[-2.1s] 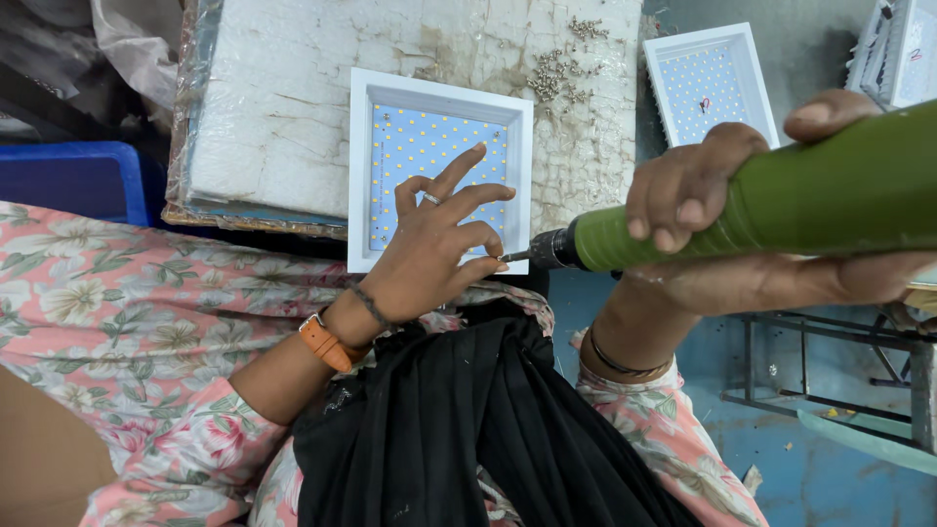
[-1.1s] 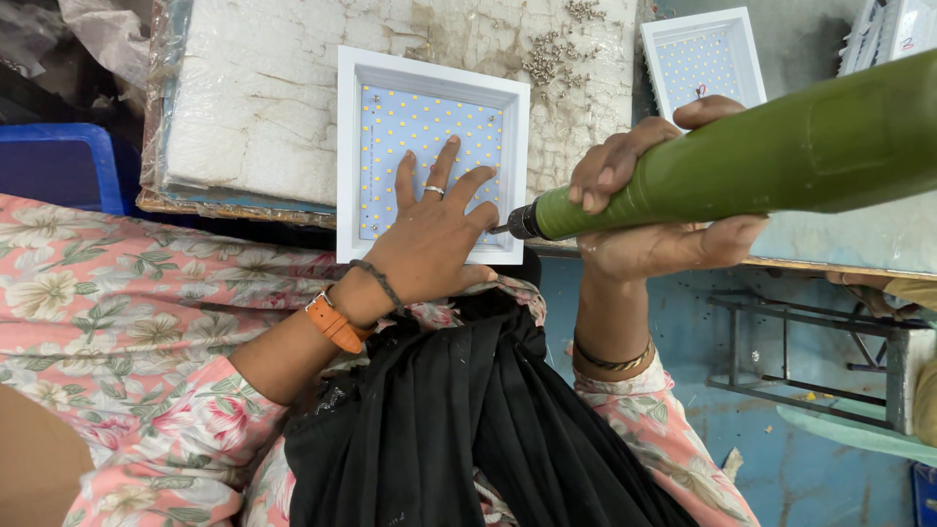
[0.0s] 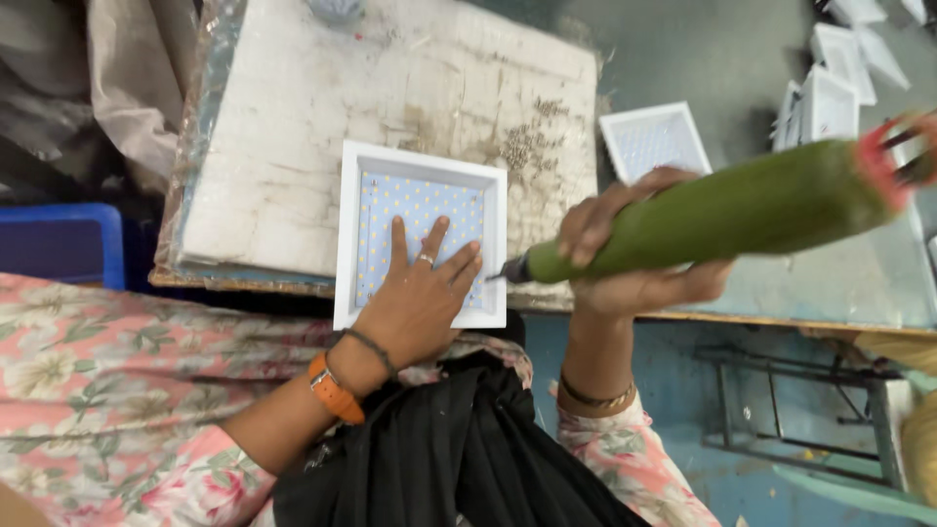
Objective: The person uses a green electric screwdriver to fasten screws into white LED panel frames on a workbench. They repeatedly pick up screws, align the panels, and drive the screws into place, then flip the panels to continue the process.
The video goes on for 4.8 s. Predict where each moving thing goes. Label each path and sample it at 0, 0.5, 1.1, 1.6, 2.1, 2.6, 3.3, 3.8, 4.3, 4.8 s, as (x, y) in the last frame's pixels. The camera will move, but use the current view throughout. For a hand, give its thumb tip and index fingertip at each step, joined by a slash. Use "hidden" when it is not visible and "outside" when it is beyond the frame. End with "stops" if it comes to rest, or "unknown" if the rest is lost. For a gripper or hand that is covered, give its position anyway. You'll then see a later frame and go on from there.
green electric screwdriver: (717, 214) (674, 77) (664, 61) (639, 54) outside outside outside (606, 144) (542, 166) (516, 245)
white square LED panel: (422, 237) (426, 239) (427, 239) (429, 241) (435, 239) (428, 234) (433, 226) (437, 225) (429, 217) (437, 219)
left hand: (462, 320)/(474, 252) (455, 312)/(476, 258) (466, 313)/(477, 255) (469, 304)/(481, 255) (417, 324)/(406, 234) (420, 312)/(401, 231) (423, 296)/(405, 218) (400, 325)/(388, 245) (397, 325)/(381, 242) (394, 300)/(378, 244)
right hand: (734, 260)/(647, 186) (705, 107)/(631, 56) (665, 102)/(614, 47) (667, 87)/(607, 34) (577, 36)/outside (531, 23)/outside (477, 54)/outside (676, 203)/(571, 93) (603, 223)/(503, 137) (584, 302)/(463, 222)

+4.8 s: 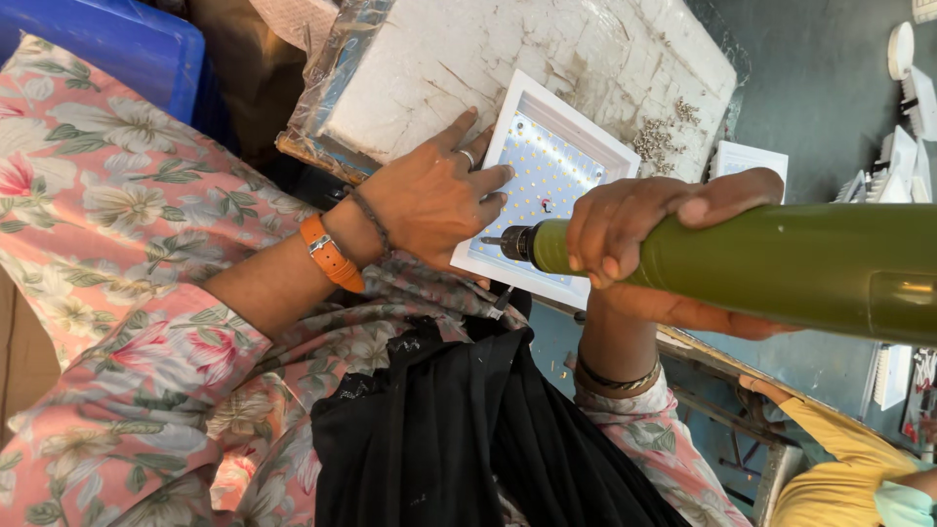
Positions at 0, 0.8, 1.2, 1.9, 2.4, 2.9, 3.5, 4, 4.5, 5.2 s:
green electric screwdriver: (747, 261) (936, 296) outside outside (924, 170) (914, 161) (901, 158) (912, 154) (896, 143) (901, 120)
white square LED panel: (546, 193) (675, 163) (646, 52) (577, 183) (589, 157) (586, 158) (586, 153) (583, 157) (581, 157) (592, 164)
small black cable clamp: hidden hidden (652, 47) (584, 195) (593, 178) (590, 179) (590, 176) (589, 179) (587, 179) (598, 177)
left hand: (484, 256)/(486, 195) (631, 151)/(685, 92) outside (501, 240)/(470, 261) (589, 206)/(593, 183) (587, 209)/(590, 182) (585, 207)/(592, 179) (583, 207)/(588, 181) (583, 206)/(588, 177) (593, 190)/(601, 182)
right hand: (791, 335)/(701, 219) outside outside outside/(927, 127) (936, 236)/(880, 131) (916, 217)/(861, 118) (914, 221)/(855, 120) (931, 216)/(870, 110) (901, 206)/(843, 107) outside/(915, 97)

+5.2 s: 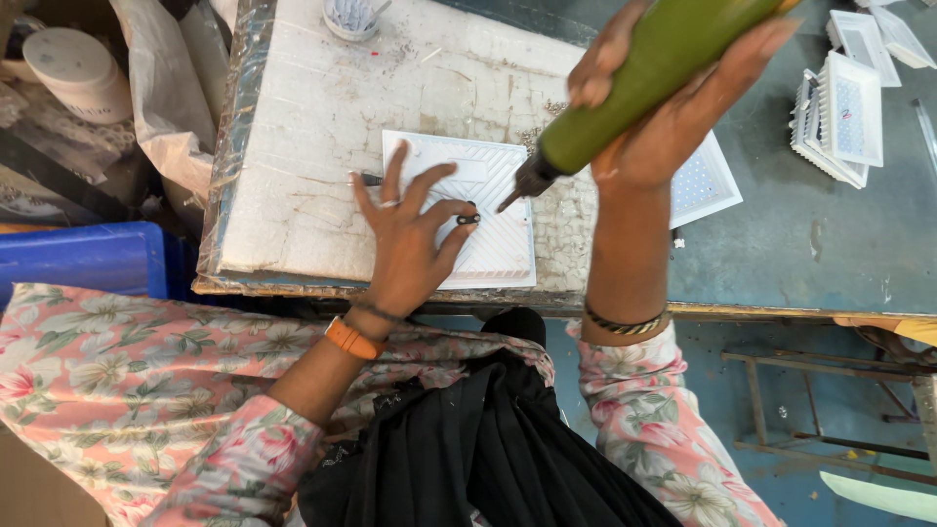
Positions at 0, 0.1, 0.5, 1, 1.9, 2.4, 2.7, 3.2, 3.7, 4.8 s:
white square LED panel: (458, 209) (452, 216) (452, 216) (446, 215) (442, 217) (447, 220) (448, 225) (456, 230) (455, 229) (466, 240)
small black cable clamp: (467, 218) (445, 221) (407, 254) (407, 254) (408, 253) (409, 255) (410, 260) (420, 253) (460, 234) (475, 248)
short white cable with connector: (370, 180) (370, 180) (365, 185) (514, 157) (480, 155) (476, 157) (487, 188) (504, 251) (472, 305) (488, 294)
left hand: (470, 231)/(471, 222) (448, 231)/(446, 220) (410, 261)/(411, 245) (408, 260)/(408, 244) (408, 261)/(408, 244) (413, 263)/(412, 245) (414, 264)/(415, 249) (425, 260)/(420, 245) (465, 248)/(459, 236) (468, 254)/(463, 254)
right hand: (785, 53)/(653, 34) (772, 43)/(652, 46) (418, 199)/(424, 187) (476, 201)/(476, 193) (451, 210)/(462, 203) (452, 214)/(464, 208) (455, 220)/(468, 216) (474, 248)/(474, 229) (460, 294)/(462, 277) outside

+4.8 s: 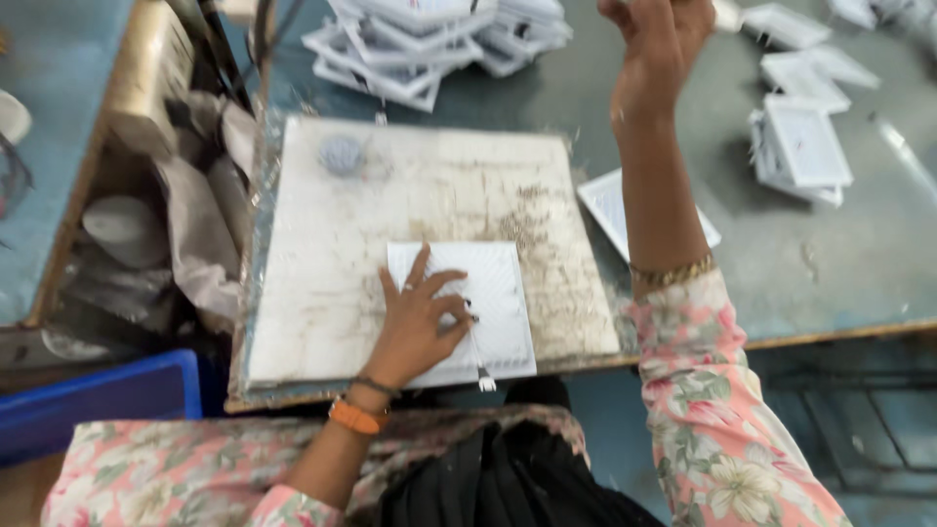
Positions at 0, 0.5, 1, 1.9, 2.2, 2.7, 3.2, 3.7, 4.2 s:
green electric screwdriver: hidden hidden hidden (618, 204) (614, 211) (601, 197) (618, 183) (595, 180) (583, 200)
white square LED panel: (461, 312) (468, 304) (464, 298) (459, 295) (458, 293) (460, 298) (460, 294) (455, 291) (450, 287)
left hand: (466, 324)/(461, 325) (468, 322)/(465, 322) (469, 319)/(466, 320) (464, 314)/(462, 318) (465, 314)/(462, 318) (469, 321)/(465, 318) (474, 367)/(461, 306) (471, 364)/(458, 305) (466, 362)/(456, 303)

